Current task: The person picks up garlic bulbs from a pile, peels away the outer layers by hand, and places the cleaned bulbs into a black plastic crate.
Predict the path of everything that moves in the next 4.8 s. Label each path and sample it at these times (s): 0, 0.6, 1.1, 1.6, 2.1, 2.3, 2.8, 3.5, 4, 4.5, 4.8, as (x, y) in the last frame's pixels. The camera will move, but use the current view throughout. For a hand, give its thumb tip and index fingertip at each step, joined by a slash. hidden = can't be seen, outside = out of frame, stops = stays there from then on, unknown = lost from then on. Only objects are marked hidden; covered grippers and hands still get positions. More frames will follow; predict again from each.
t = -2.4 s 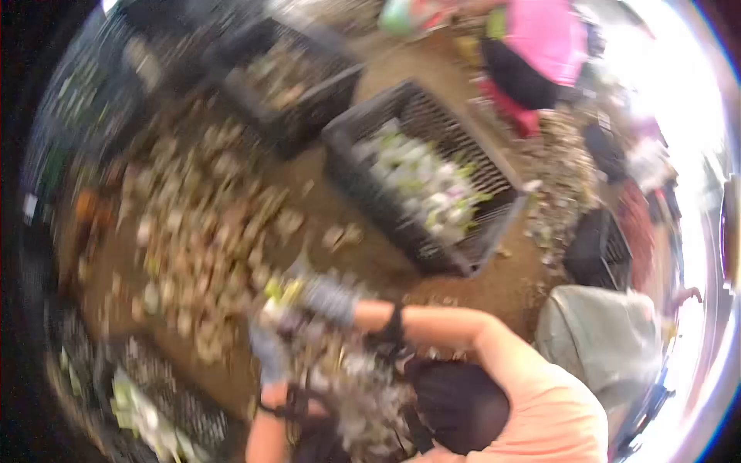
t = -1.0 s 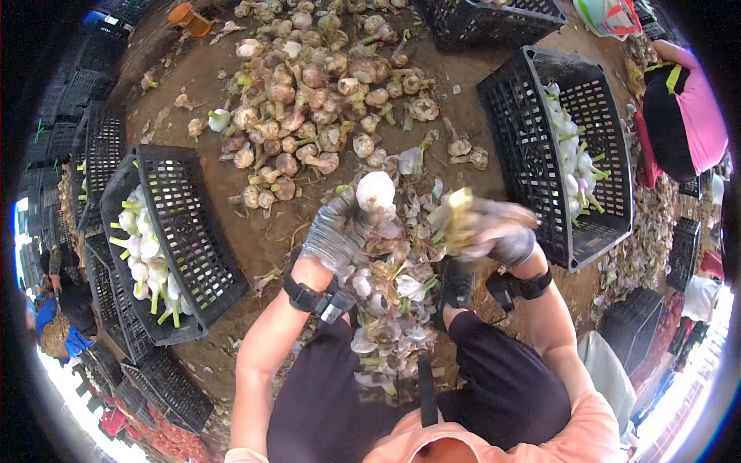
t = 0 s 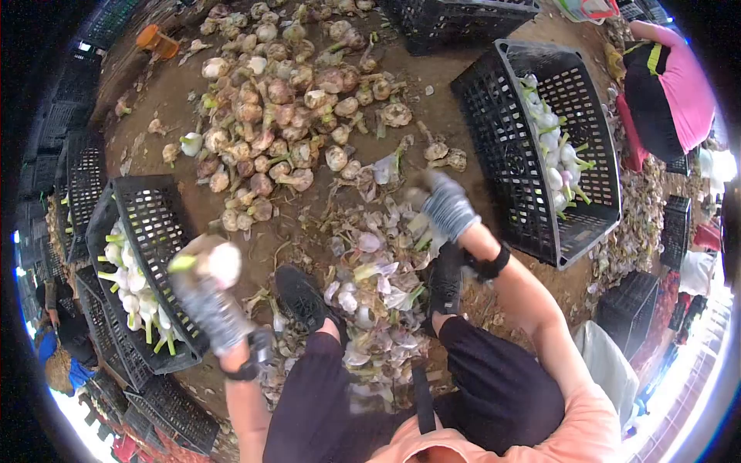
garlic bulb: (437, 150) (413, 167) (371, 210) (362, 216) (370, 234) (370, 226) (346, 209) (332, 236) hidden hidden hidden
garlic bulb: (456, 160) (456, 160) (456, 160) (456, 160) (456, 160) (456, 160) (456, 160) (456, 160) (417, 184) (379, 209) (372, 214)
left hand: (199, 257)/(196, 244) (325, 231)/(293, 194) (383, 229)/(371, 195) (333, 196)/(339, 195) (366, 221)/(365, 212) (359, 222)/(360, 210) (318, 207)/(341, 200) (305, 225)/(309, 216) (145, 312)/(123, 316) (390, 236)/(359, 185) (380, 242)/(361, 199)
right hand: (407, 195)/(416, 181) (420, 157)/(423, 155) (391, 195)/(388, 198) (389, 223)/(383, 209) (396, 201)/(387, 187) (394, 205)/(388, 192) (397, 265)/(384, 254) (386, 233)/(385, 216) (454, 165)/(454, 156) (387, 198)/(383, 196) (386, 214)/(382, 208)

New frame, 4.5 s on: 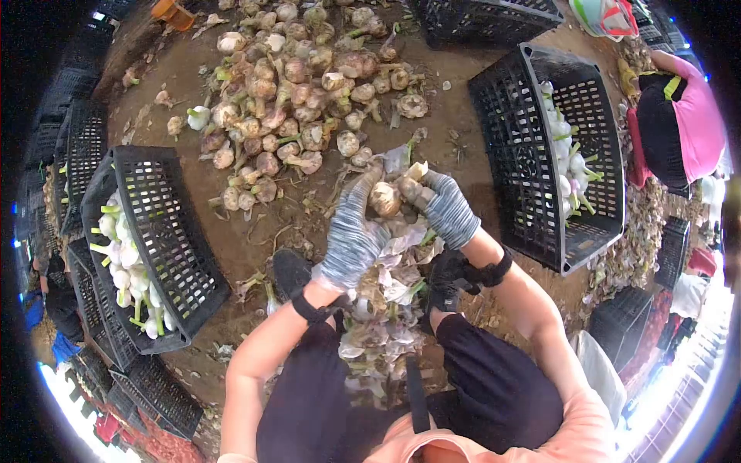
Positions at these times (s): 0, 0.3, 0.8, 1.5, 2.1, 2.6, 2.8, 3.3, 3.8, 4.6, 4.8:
garlic bulb: (386, 199) (378, 204) (372, 203) (364, 216) (374, 235) (336, 202) (241, 235) hidden hidden hidden hidden
garlic bulb: (412, 106) (412, 106) (412, 106) (412, 106) (412, 106) (412, 106) (412, 106) (404, 112) (354, 196) (362, 214) (365, 213)
left hand: (403, 225)/(377, 169) (395, 230)/(377, 185) (384, 226)/(370, 185) (341, 188)/(345, 192) (357, 224)/(364, 220) (307, 201)/(316, 191) (223, 238)/(220, 232) (233, 230)/(219, 210) (368, 214)/(351, 173) (337, 198)/(371, 199) (346, 190)/(366, 199)
right hand: (403, 186)/(398, 184) (401, 202)/(396, 196) (390, 213)/(387, 197) (389, 229)/(383, 219) (402, 201)/(389, 206) (413, 251)/(399, 220) (398, 211)/(397, 182) (413, 121)/(418, 100) (384, 188)/(385, 171) (395, 221)/(393, 206) (397, 226)/(392, 210)

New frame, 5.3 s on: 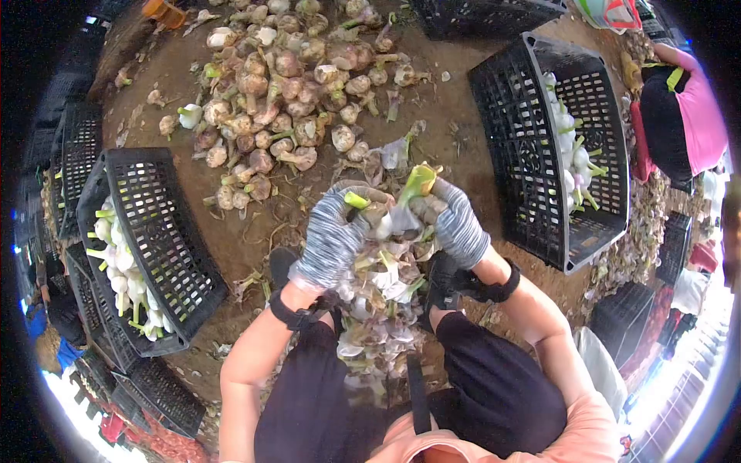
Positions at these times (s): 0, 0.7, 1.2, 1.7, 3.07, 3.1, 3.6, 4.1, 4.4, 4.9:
garlic bulb: (380, 218) (358, 219) (352, 216) (357, 222) (363, 216) (363, 218) (367, 210) (367, 222) (355, 209) (353, 207)
left hand: (383, 213)/(383, 201) (332, 200)/(354, 190) (346, 221)/(362, 208) (337, 204)/(358, 195) (366, 217)/(361, 202) (366, 216)/(361, 202) (365, 220)/(359, 211) (341, 208)/(353, 198) (330, 210)/(346, 202) (332, 209)/(345, 205)
right hand: (416, 202)/(406, 192) (407, 229)/(394, 189) (408, 268)/(396, 258) (394, 217)/(385, 197) (395, 221)/(394, 208) (395, 222)/(391, 210) (398, 220)/(399, 204) (398, 220)/(394, 190) (396, 254)/(387, 246) (404, 177)/(391, 174)

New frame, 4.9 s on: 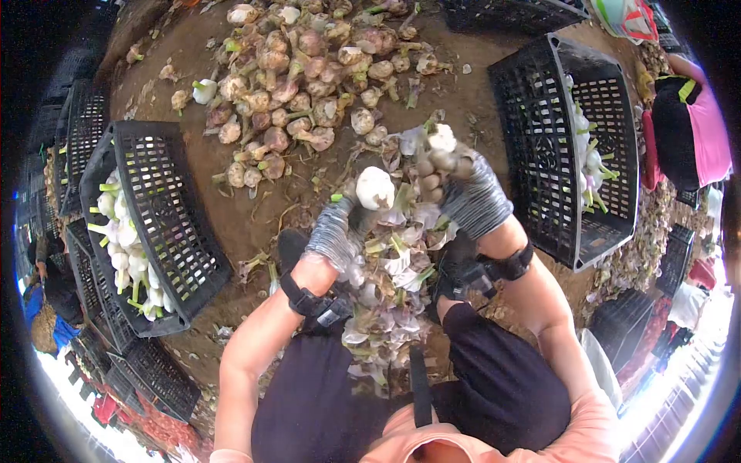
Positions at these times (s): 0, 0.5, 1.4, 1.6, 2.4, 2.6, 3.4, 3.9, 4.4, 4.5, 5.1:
garlic bulb: (375, 188) (383, 208) (222, 242) (140, 270) hidden hidden hidden hidden hidden hidden hidden
garlic bulb: (321, 138) (321, 138) (321, 138) (321, 138) (330, 167) (368, 181) (421, 212) (423, 214) (421, 218) (422, 218) (397, 203)
left hand: (350, 190)/(363, 187) (363, 185)/(372, 190) (199, 241)/(197, 240) (137, 272)/(116, 278) (323, 161)/(331, 151) (370, 178)/(377, 166) (443, 242)/(428, 183) (430, 229)/(429, 184) (420, 222)/(436, 195) (416, 218)/(440, 199) (410, 215)/(407, 185)
right hand: (433, 159)/(418, 156) (391, 202)/(401, 190) (406, 183)/(408, 174) (390, 144)/(395, 137) (385, 206)/(379, 171) (375, 202)/(373, 166) (436, 197)/(432, 193) (451, 200)/(443, 200) (441, 210)/(438, 200) (444, 211)/(436, 198) (421, 213)/(418, 190)

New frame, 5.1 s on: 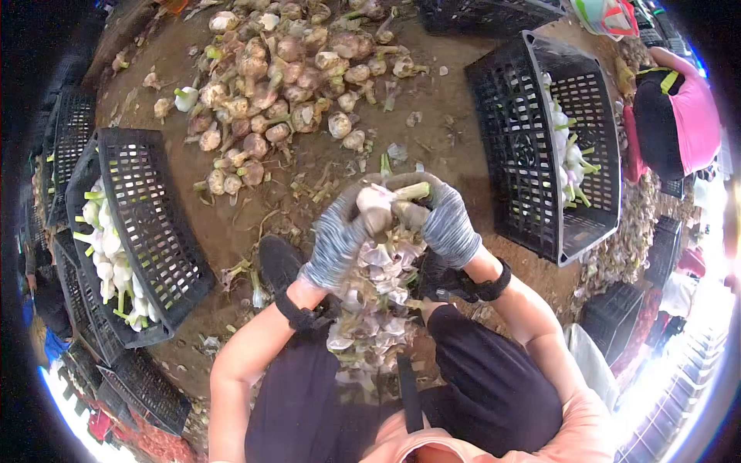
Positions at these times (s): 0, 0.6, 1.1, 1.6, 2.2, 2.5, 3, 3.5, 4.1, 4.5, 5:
garlic bulb: (374, 201) (364, 195) (381, 207) (389, 205) (401, 203) (408, 206) (401, 200) (403, 212) (387, 204) (384, 199) (574, 150)
left hand: (386, 211)/(383, 183) (377, 199)/(364, 172) (361, 183)/(397, 204) (414, 225)/(393, 182) (385, 201)/(387, 183) (402, 213)/(390, 192) (397, 213)/(390, 194) (392, 216)/(392, 195) (384, 202)/(387, 181) (372, 189)/(379, 168) (363, 162)/(363, 128)
right hand: (398, 210)/(395, 188) (383, 203)/(380, 186) (399, 206)/(385, 193) (417, 195)/(414, 184) (448, 211)/(429, 207) (410, 222)/(412, 195) (410, 213)/(415, 197) (441, 189)/(430, 185) (418, 193)/(413, 191) (417, 221)/(417, 206) (568, 186)/(517, 138)

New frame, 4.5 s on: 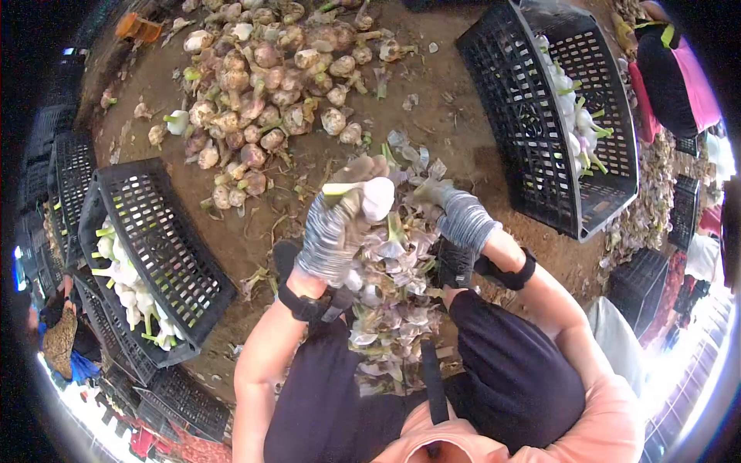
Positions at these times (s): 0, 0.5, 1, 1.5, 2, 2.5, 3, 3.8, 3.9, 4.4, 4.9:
garlic bulb: (376, 198) (579, 117) hidden hidden hidden hidden hidden hidden hidden hidden hidden
garlic bulb: (333, 122) (333, 122) (343, 136) (386, 172) (387, 178) (384, 184) (381, 187) (374, 182) (369, 176) (384, 195) (385, 201)
left hand: (362, 190)/(369, 164) (355, 159)/(349, 124) (358, 151)/(338, 118) (400, 199)/(380, 144) (390, 195)/(388, 153) (395, 204)/(387, 158) (380, 201)/(384, 164) (357, 167)/(369, 161) (378, 185)/(354, 154) (362, 189)/(383, 175) (364, 177)/(382, 164)
right hand: (422, 211)/(421, 195) (577, 159)/(514, 111) (412, 150)/(402, 149) (405, 156)/(402, 148) (424, 156)/(417, 141) (404, 168)/(399, 161) (401, 170)/(399, 164) (389, 181)/(386, 164) (389, 178)/(384, 165) (411, 177)/(409, 169) (397, 191)/(393, 180)

